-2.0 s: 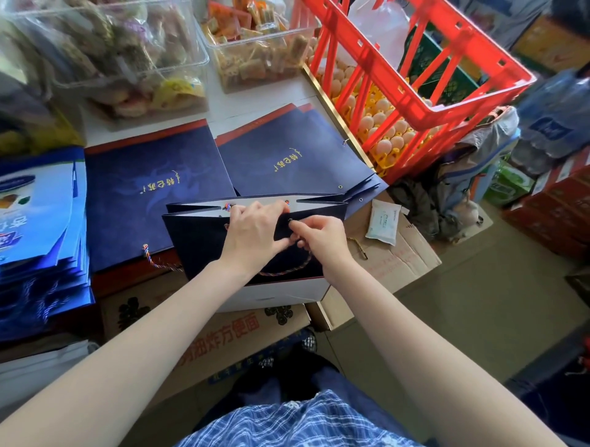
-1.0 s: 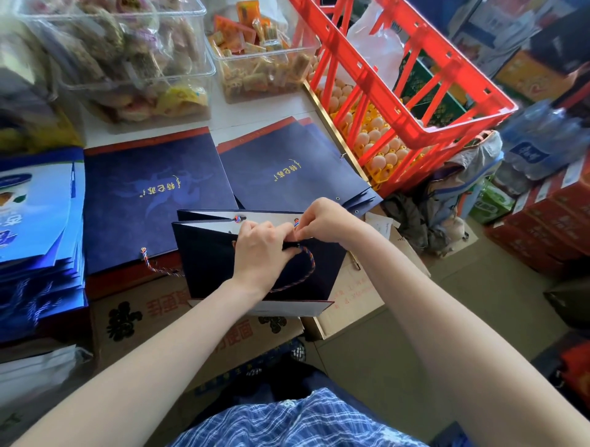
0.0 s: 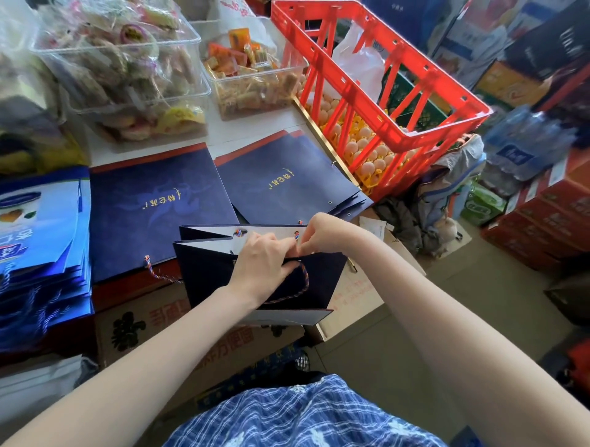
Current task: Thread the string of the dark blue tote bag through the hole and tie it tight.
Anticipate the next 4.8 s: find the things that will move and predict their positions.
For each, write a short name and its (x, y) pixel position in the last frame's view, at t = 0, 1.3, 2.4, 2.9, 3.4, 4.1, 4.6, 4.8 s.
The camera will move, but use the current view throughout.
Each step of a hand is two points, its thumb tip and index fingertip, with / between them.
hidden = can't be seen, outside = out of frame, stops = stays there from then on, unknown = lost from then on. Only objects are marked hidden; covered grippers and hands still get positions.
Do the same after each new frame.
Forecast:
dark blue paper tote bag with rope handles: (260, 273) (268, 287) (266, 276) (274, 263) (272, 265) (271, 262) (276, 250) (275, 247)
left hand: (301, 253)/(293, 246) (302, 246)/(303, 247) (295, 237)/(298, 234) (298, 235)/(297, 231) (291, 236)/(293, 233) (295, 237)/(291, 239) (306, 239)/(301, 253) (308, 240)/(304, 255)
right hand: (290, 250)/(304, 248) (307, 232)/(303, 237) (297, 234)/(303, 228) (302, 228)/(300, 225) (302, 232)/(294, 230) (306, 231)/(313, 219) (327, 209)/(331, 198) (338, 223)/(329, 214)

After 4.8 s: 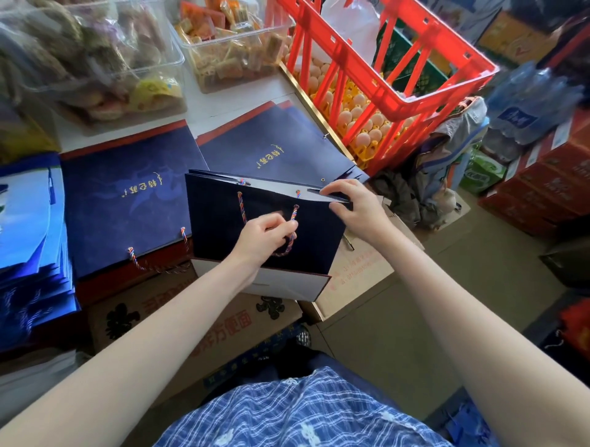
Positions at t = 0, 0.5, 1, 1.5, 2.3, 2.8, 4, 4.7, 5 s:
dark blue paper tote bag with rope handles: (264, 233) (274, 244) (285, 256) (275, 246) (272, 238) (266, 259) (263, 246) (262, 244) (268, 240)
left hand: (299, 224)/(294, 241) (280, 226)/(278, 235) (274, 250)/(274, 243) (292, 237)/(279, 242) (302, 202)/(304, 210) (291, 202)/(290, 200) (290, 193)/(291, 190) (295, 193)/(295, 182) (277, 178)/(277, 190)
right hand: (331, 203)/(320, 194) (298, 209)/(290, 201) (314, 236)/(306, 228) (311, 206)/(310, 205) (306, 194)/(306, 185) (306, 200)/(304, 202) (296, 198)/(294, 191) (290, 198)/(288, 183) (297, 189)/(301, 176)

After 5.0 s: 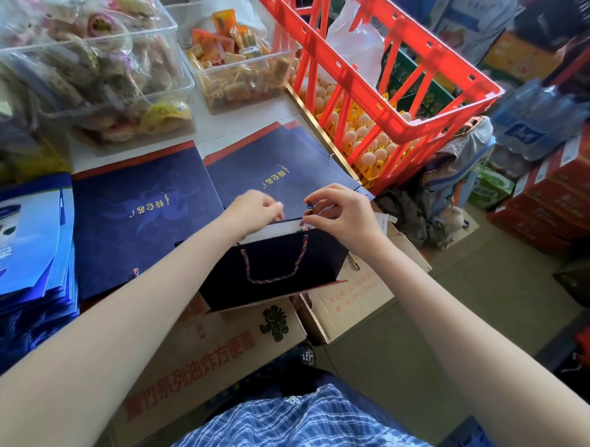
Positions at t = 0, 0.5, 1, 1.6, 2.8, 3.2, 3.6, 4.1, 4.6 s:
dark blue paper tote bag with rope handles: (272, 265) (292, 284) (280, 279) (283, 268) (272, 275) (275, 279) (272, 274) (267, 272) (266, 261)
left hand: (282, 203)/(282, 214) (300, 209)/(301, 212) (271, 202)/(271, 204) (258, 239)/(255, 239) (257, 236)/(264, 245) (253, 237)/(250, 237) (252, 239)/(251, 234) (252, 234)/(249, 232) (245, 228)/(237, 237)
right hand: (302, 215)/(306, 202) (318, 238)/(319, 226) (312, 246)/(308, 212) (299, 246)/(290, 238) (262, 233)/(260, 235) (266, 236)/(265, 232) (266, 241)/(254, 239) (250, 243)/(252, 229) (251, 222)/(252, 208)

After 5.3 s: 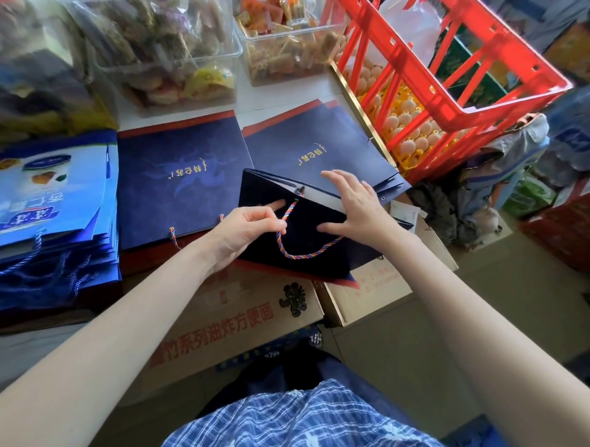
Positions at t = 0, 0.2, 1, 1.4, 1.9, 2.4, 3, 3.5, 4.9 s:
dark blue paper tote bag with rope handles: (312, 230) (312, 236) (316, 231) (307, 236) (310, 246) (305, 240) (303, 236) (336, 222) (183, 171)
left hand: (289, 229)/(283, 236) (286, 219)/(281, 225) (295, 223)/(306, 226) (274, 218)/(285, 178) (299, 206)/(308, 176) (279, 178)/(290, 179) (276, 168)/(289, 175) (285, 186)/(276, 180) (177, 224)/(143, 208)
right hand: (317, 224)/(324, 175) (330, 221)/(336, 205) (336, 212)/(332, 198) (342, 213)/(349, 198) (359, 232)/(350, 198) (353, 192)/(346, 190) (346, 170)/(345, 170) (375, 174)/(374, 159) (222, 213)/(251, 173)

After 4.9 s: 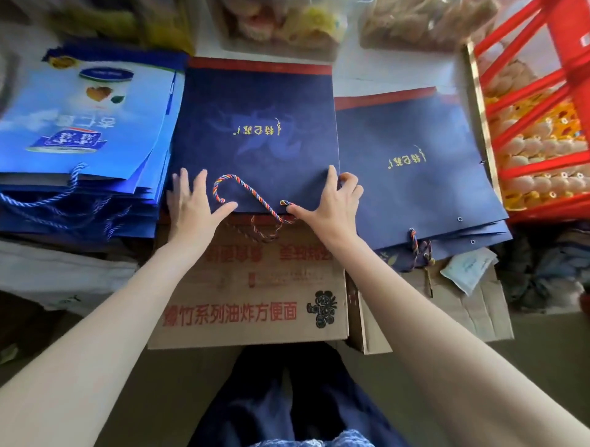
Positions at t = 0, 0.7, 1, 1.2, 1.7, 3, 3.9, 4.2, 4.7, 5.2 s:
dark blue paper tote bag with rope handles: (413, 166) (413, 166) (413, 166) (413, 166) (432, 182) (404, 192) (400, 192) (397, 190) (402, 184) (419, 168)
left hand: (231, 198)/(200, 166) (230, 203)/(222, 182) (294, 203)/(301, 189) (351, 226)/(356, 210) (408, 233)/(406, 224) (370, 259)/(373, 256) (400, 243)/(402, 248) (413, 255)/(407, 237) (405, 246)/(409, 241) (377, 207)/(381, 211)
right hand: (285, 201)/(333, 164) (296, 199)/(323, 178) (413, 229)/(430, 219) (409, 255)/(412, 252) (481, 251)/(473, 254) (483, 239)/(473, 226) (416, 245)/(424, 242) (425, 249)/(418, 240) (440, 243)/(426, 227) (497, 210)/(478, 197)

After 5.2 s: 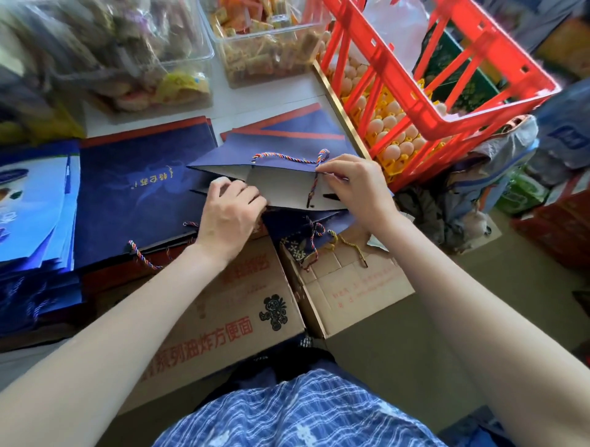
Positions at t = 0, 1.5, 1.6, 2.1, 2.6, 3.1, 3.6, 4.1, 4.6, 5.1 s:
dark blue paper tote bag with rope handles: (281, 166) (217, 246) (206, 263) (248, 281) (254, 280) (259, 289) (265, 292) (269, 297) (264, 294) (268, 301)
left hand: (253, 205)/(256, 207) (229, 141)/(238, 148) (212, 135)/(221, 142) (236, 234)/(240, 233) (275, 230)/(273, 226) (265, 239)/(272, 220) (298, 243)/(292, 235) (296, 249)/(292, 248) (292, 238)/(302, 243) (297, 251)/(290, 267)
right hand: (328, 177)/(316, 172) (318, 137)/(321, 137) (310, 138)/(310, 138) (293, 236)/(293, 229) (344, 179)/(347, 168) (339, 209)/(338, 211) (310, 250)/(315, 255) (308, 254)/(317, 262) (302, 251)/(311, 254) (295, 246)/(298, 246)

